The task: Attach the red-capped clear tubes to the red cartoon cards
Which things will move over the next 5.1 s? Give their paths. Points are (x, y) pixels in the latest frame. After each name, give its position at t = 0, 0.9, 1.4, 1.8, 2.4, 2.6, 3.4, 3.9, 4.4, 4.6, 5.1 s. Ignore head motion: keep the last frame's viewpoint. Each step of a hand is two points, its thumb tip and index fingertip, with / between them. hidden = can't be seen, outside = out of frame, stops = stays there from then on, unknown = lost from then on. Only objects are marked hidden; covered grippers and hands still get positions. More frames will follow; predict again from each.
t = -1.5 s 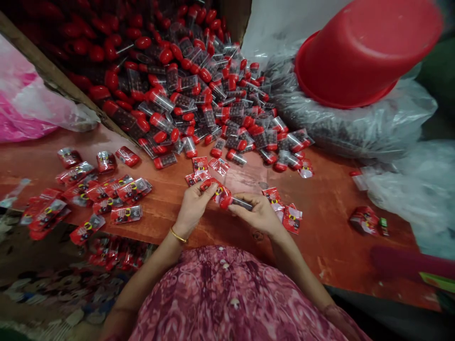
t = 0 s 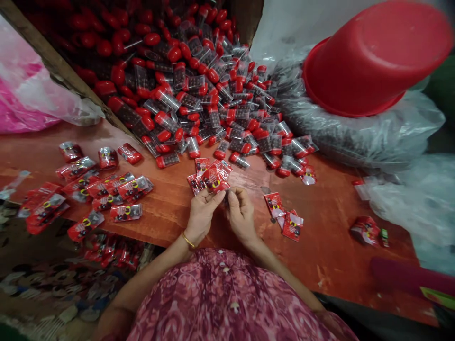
red-capped clear tube: (221, 186) (216, 185) (210, 190) (208, 188) (141, 183) (134, 171) stops
red cartoon card: (215, 179) (210, 179) (203, 185) (202, 186) (138, 183) (131, 172) stops
red-capped clear tube: (240, 160) (240, 160) (240, 160) (240, 160) (238, 159) (240, 164) (247, 182) (250, 182) (250, 182) (248, 181) (247, 197)
red cartoon card: hidden hidden hidden hidden (208, 187) (208, 187) (209, 187) (215, 179) (215, 183) (214, 184) (218, 186)
left hand: (227, 192)/(223, 187) (222, 183)/(222, 187) (215, 186)/(214, 189) (216, 189)/(217, 203) (148, 177)/(156, 181) (129, 173)/(146, 171) (208, 179)/(208, 174) (217, 186)/(218, 197) (223, 185)/(218, 188) (218, 178)/(214, 182) (217, 177)/(214, 184)
right hand: (231, 193)/(228, 194) (225, 193)/(222, 192) (220, 198)/(221, 197) (212, 194)/(220, 201) (224, 165)/(230, 165) (241, 166)/(242, 162) (227, 186)/(225, 183) (224, 181)/(222, 192) (226, 186)/(221, 194) (240, 180)/(240, 176) (249, 199)/(248, 199)

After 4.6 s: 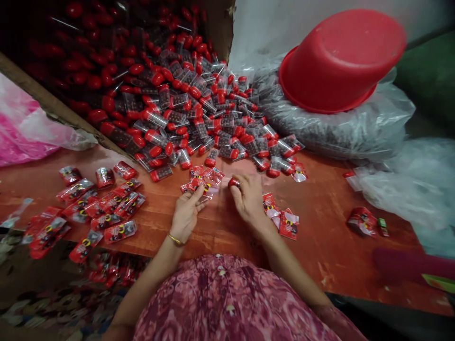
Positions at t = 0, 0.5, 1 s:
red-capped clear tube: (237, 186) (236, 201) (231, 206)
right hand: (230, 186)/(230, 181) (239, 203)/(239, 203) (234, 206)/(234, 205)

